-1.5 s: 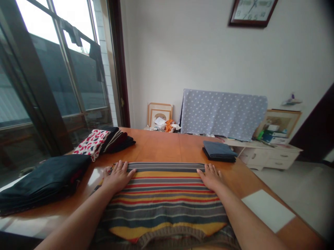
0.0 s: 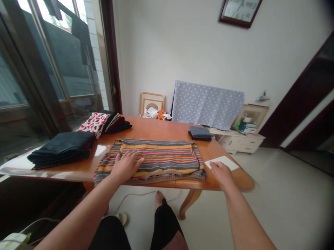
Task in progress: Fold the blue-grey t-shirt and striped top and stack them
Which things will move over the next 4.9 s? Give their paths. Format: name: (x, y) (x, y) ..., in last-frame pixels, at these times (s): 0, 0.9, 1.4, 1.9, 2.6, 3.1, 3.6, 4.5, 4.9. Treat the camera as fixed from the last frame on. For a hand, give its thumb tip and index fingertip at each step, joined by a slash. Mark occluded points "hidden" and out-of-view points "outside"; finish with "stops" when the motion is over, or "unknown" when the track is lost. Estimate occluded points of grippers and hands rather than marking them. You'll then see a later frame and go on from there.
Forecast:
multicolored striped top: (153, 160) (147, 162) (145, 165) (145, 163) (130, 163) (131, 166) (139, 164) (156, 153) (156, 152)
left hand: (143, 161)/(140, 154) (203, 176)/(196, 165) unknown

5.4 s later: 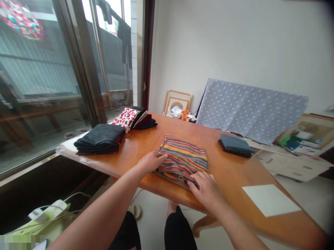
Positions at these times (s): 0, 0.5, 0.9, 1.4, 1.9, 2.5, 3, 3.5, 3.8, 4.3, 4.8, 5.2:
multicolored striped top: (183, 160) (182, 159) (183, 160) (181, 162) (181, 162) (181, 162) (176, 161) (177, 160) (177, 159) (176, 162) stops
right hand: (190, 182)/(189, 180) (191, 185)/(189, 185) (189, 184)/(189, 187) (193, 150)/(192, 148) (185, 147)/(186, 145) (173, 140)/(172, 140) (177, 146)/(175, 145) (178, 143)/(176, 143) (178, 140)/(177, 143) (178, 140)/(180, 138) (183, 141)/(182, 139) (180, 139)/(179, 138)

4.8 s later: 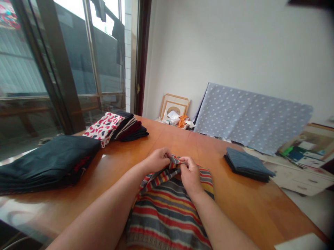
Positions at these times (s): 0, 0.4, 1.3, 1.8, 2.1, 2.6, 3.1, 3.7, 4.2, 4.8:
multicolored striped top: (171, 200) (171, 201) (170, 200) (170, 200) (170, 200) (171, 200) (171, 201) (172, 198) (174, 194) (175, 194)
left hand: (168, 164)/(172, 160) (169, 161)/(169, 159) (171, 159)/(172, 159) (169, 161)/(171, 161) (169, 161)/(171, 161) (168, 162)/(171, 160) (173, 162)/(173, 160) (170, 159)/(169, 154) (160, 153)/(160, 149) (160, 153)/(160, 148)
right hand: (181, 163)/(180, 161) (178, 164)/(176, 161) (174, 162)/(175, 167) (177, 163)/(179, 167) (174, 163)/(176, 166) (175, 164)/(177, 166) (179, 163)/(182, 168) (178, 161)/(174, 156) (180, 160)/(178, 158) (190, 155)/(188, 153)

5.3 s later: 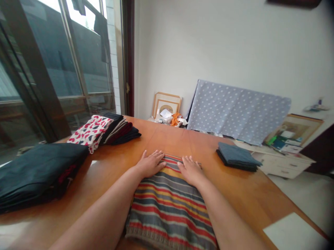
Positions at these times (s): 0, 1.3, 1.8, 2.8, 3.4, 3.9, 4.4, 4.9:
left hand: (166, 163)/(167, 156) (152, 159)/(148, 149) (123, 204)/(113, 217) (155, 235)/(154, 201) (152, 236)/(153, 203) outside/(177, 239) outside outside/(181, 242)
right hand: (180, 162)/(182, 157) (199, 175)/(201, 169) (215, 229)/(207, 208) outside/(194, 229) outside/(196, 232) outside outside outside/(204, 241)

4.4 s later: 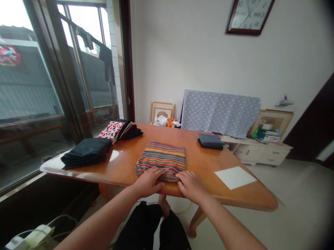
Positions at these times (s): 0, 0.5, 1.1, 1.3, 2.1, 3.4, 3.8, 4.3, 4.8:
left hand: (161, 186)/(166, 174) (164, 173)/(166, 171) (141, 171)/(146, 169) (141, 167)/(147, 166) (156, 142)/(154, 147) (169, 153)/(169, 147) (167, 152)/(166, 146) stops
right hand: (180, 182)/(175, 179) (177, 176)/(175, 167) (180, 175)/(177, 174) (180, 171)/(176, 170) (179, 148)/(180, 152) (175, 150)/(176, 146) (176, 152)/(177, 148) (180, 151)/(184, 156) (180, 151)/(180, 152)

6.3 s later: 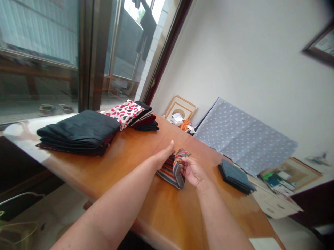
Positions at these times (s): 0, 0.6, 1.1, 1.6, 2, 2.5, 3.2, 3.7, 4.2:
left hand: (174, 142)/(178, 151) (162, 134)/(170, 143) (184, 148)/(184, 152) unknown
right hand: (182, 160)/(180, 157) (169, 156)/(166, 157) (166, 156)/(162, 154) (156, 190)/(159, 171) (183, 175)/(177, 174) (180, 150)/(178, 155) (188, 158)/(184, 163) (176, 184)/(181, 180) (177, 179)/(179, 184)

